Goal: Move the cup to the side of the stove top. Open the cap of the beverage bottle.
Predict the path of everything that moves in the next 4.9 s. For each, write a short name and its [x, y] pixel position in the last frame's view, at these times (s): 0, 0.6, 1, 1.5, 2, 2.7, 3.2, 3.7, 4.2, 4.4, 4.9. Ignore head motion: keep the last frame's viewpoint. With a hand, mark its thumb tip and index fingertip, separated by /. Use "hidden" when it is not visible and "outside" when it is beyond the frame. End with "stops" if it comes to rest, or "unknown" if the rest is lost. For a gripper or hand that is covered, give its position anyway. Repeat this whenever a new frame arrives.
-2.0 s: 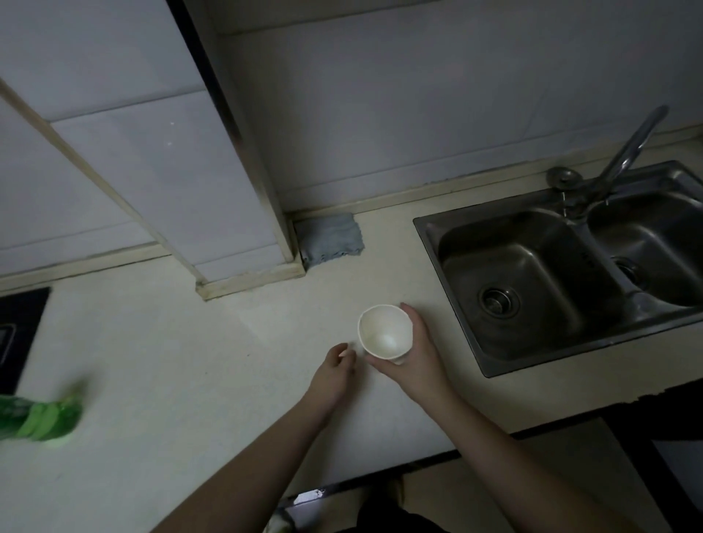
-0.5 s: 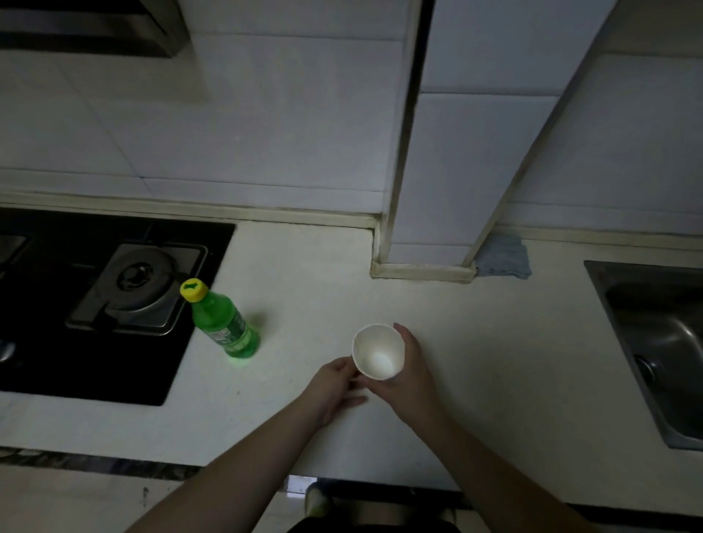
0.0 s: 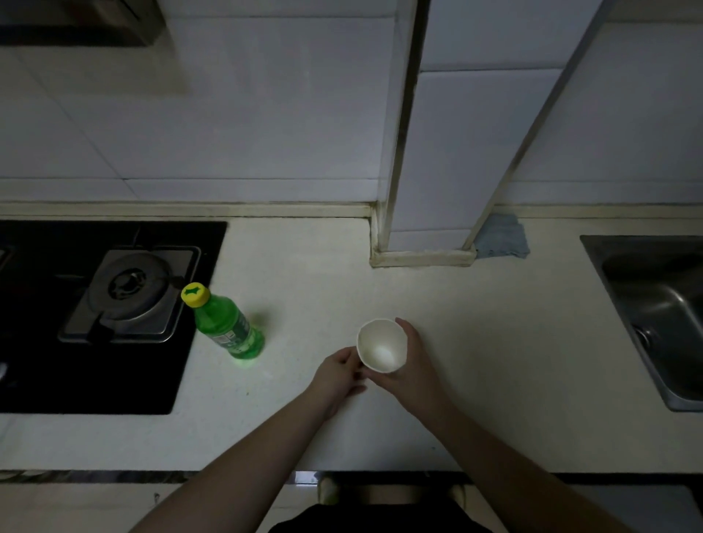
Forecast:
green plastic soda bottle: [227, 325] [227, 325] [227, 325] [227, 325] [238, 326] [244, 319] [271, 324] [273, 330] [279, 341] [273, 331] [285, 320]
yellow bottle cap: [194, 295] [194, 295] [194, 295] [194, 295] [196, 293] [193, 283] [229, 274] [253, 286] [254, 301] [257, 292] [277, 274]
left hand: [359, 349]/[369, 352] [351, 349]/[349, 343] [327, 350]/[328, 339] [258, 372]/[264, 373] [245, 357]/[214, 338] [269, 340]/[228, 312] [286, 344]/[269, 323] [286, 353]/[264, 326] [281, 380]/[271, 356] [278, 364]/[266, 334] [291, 349]/[273, 320]
right hand: [363, 371]/[395, 320] [376, 382]/[408, 308] [351, 376]/[369, 296] [248, 314]/[248, 282] [174, 297]/[207, 274] [176, 276]/[227, 283] [200, 279]/[262, 271] [215, 287]/[289, 290] [231, 325]/[273, 300] [232, 311]/[276, 287] [250, 269]/[307, 284]

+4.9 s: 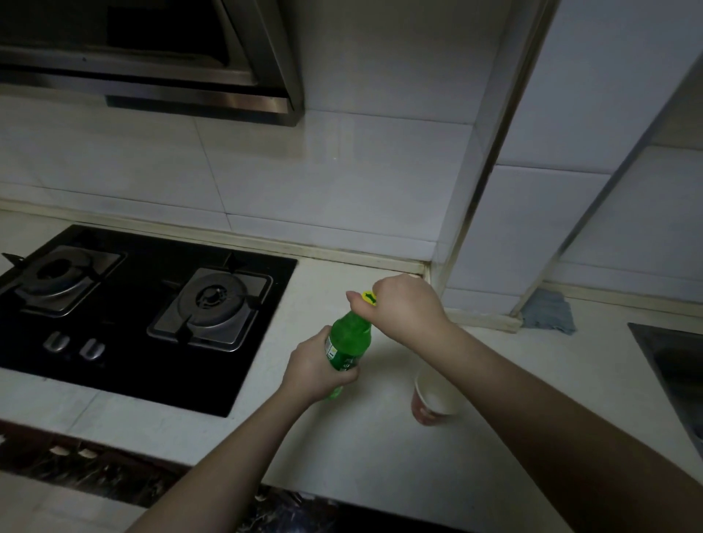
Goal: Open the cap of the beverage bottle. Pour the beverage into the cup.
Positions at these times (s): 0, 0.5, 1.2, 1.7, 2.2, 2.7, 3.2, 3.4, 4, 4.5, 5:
green plastic soda bottle: [345, 348] [343, 359] [347, 358] [369, 373] [378, 397] [380, 415] stops
yellow bottle cap: [369, 297] [361, 310] [371, 303] [410, 317] [469, 341] [475, 362] [472, 364] [471, 366] [473, 372] stops
left hand: [358, 369]/[345, 341] [357, 380]/[352, 350] [359, 381]/[349, 355] [382, 399]/[369, 367] [390, 424]/[377, 387] [387, 446]/[372, 406] [380, 448]/[367, 408] stops
right hand: [349, 290]/[391, 309] [361, 325]/[346, 302] [362, 317]/[364, 297] [404, 326]/[397, 315] [465, 350]/[460, 333] [471, 370]/[471, 357] [472, 372]/[464, 356] [472, 374]/[464, 357] [474, 380]/[466, 363] stops

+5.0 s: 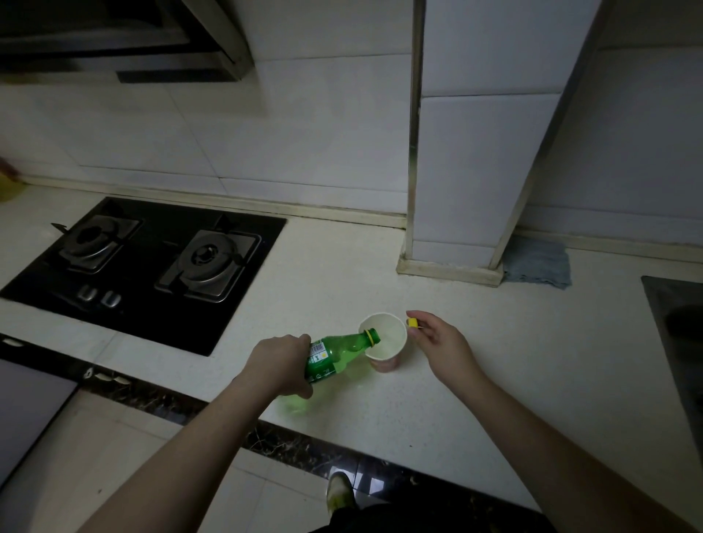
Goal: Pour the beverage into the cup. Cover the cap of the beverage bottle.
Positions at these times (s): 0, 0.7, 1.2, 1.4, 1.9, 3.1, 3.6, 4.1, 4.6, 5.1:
green plastic soda bottle: [321, 358] [321, 356] [322, 356] [321, 355] [320, 356] [319, 356] [326, 364] [335, 361] [335, 370] [321, 378]
yellow bottle cap: [412, 322] [411, 325] [413, 325] [413, 325] [413, 326] [414, 327] [412, 324] [396, 322] [392, 333] [368, 343]
left hand: [306, 387]/[302, 350] [307, 384]/[303, 346] [308, 383]/[305, 344] [308, 381]/[304, 344] [306, 382]/[302, 344] [307, 383]/[303, 345] [322, 397]/[313, 359] [338, 389]/[328, 350] [341, 400]/[335, 355] [328, 412]/[319, 370]
right hand: [411, 329]/[406, 313] [409, 330]/[406, 314] [411, 331]/[406, 315] [412, 331]/[407, 316] [410, 332]/[406, 316] [412, 333]/[408, 317] [410, 333]/[408, 314] [399, 334]/[388, 311] [386, 341]/[389, 333] [374, 362]/[356, 328]

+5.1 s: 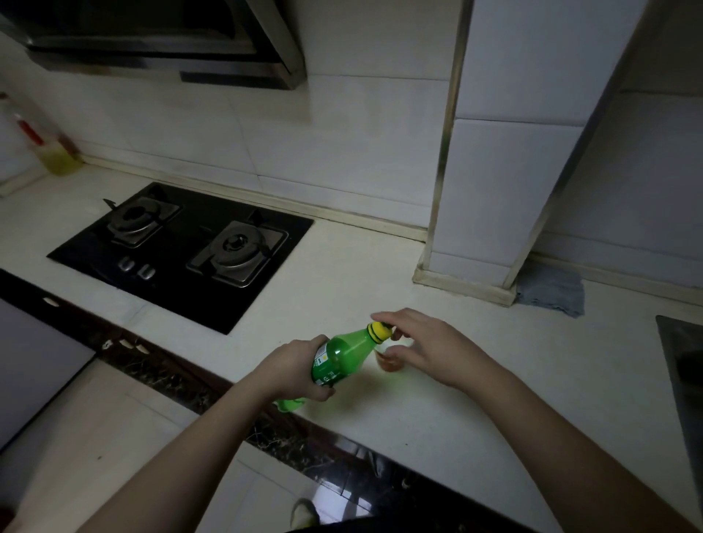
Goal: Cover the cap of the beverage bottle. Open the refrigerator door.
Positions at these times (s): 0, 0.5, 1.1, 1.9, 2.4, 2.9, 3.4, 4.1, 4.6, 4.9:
green plastic soda bottle: [332, 362] [290, 358] [244, 348] [244, 311] [251, 301] [245, 299] [251, 300] stops
yellow bottle cap: [380, 331] [313, 322] [231, 312] [217, 262] [220, 255] [216, 264] [222, 260] stops
left hand: [334, 393]/[330, 355] [286, 389]/[285, 351] [228, 376]/[241, 337] [236, 331]/[233, 304] [245, 316]/[238, 293] [253, 312]/[249, 290] [258, 313]/[252, 285] [221, 319]/[208, 289] [128, 365]/[121, 346] [48, 401]/[29, 379]
right hand: [384, 348]/[371, 316] [314, 315]/[329, 320] [228, 317]/[246, 305] [203, 251]/[240, 261] [216, 239]/[244, 255] [202, 266]/[239, 260] [207, 267]/[244, 261] [211, 304]/[238, 302] [173, 376]/[178, 345] [71, 392]/[70, 358]

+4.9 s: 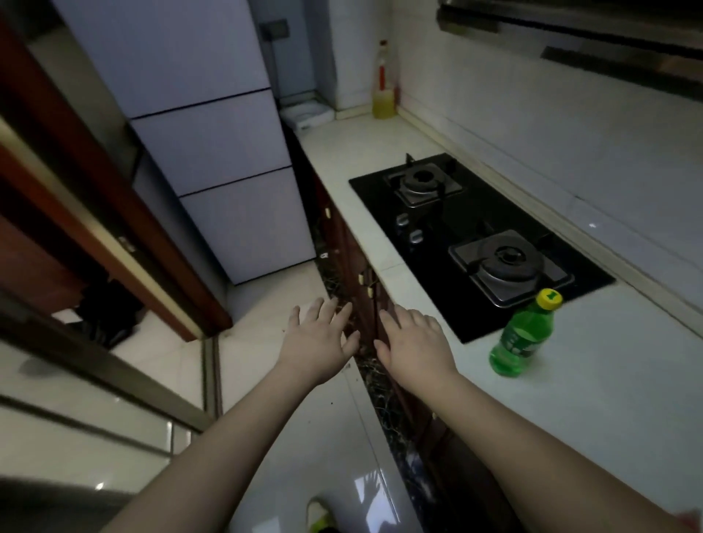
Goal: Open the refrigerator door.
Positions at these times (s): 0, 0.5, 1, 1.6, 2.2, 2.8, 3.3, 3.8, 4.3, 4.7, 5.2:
pale lavender refrigerator door: [170, 49] [170, 49] [170, 49] [170, 49] [170, 49] [170, 49] [170, 49] [170, 49] outside outside outside
left hand: [358, 327]/[349, 297] [246, 279]/[241, 263] [188, 242]/[189, 231] [189, 167]/[184, 156] [159, 135]/[151, 125] [130, 100]/[120, 89] [105, 54]/[94, 49] [91, 35]/[72, 29] [94, 32]/[87, 37] [91, 33]/[83, 40] [99, 54]/[87, 47]
right hand: [375, 333]/[381, 301] [269, 289]/[275, 265] [219, 247]/[224, 225] [210, 166]/[208, 151] [171, 131]/[170, 117] [138, 97]/[136, 85] [116, 53]/[108, 34] [95, 23]/outside [97, 25]/outside [100, 30]/outside [69, 18]/outside

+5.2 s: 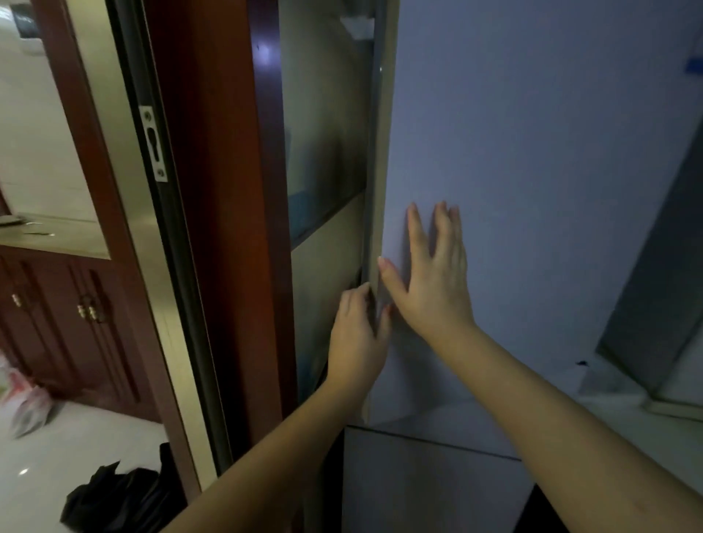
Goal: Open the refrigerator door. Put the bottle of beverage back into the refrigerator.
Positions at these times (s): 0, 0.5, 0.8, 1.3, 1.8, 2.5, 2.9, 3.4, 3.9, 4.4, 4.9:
pale lavender refrigerator door: [516, 203] [591, 210] [652, 218] outside outside outside outside outside hidden hidden hidden
left hand: [387, 305]/[372, 285] [540, 429]/[506, 399] outside/[682, 465] outside outside outside unknown
right hand: [382, 257]/[417, 203] [520, 310]/[614, 242] outside outside outside outside unknown

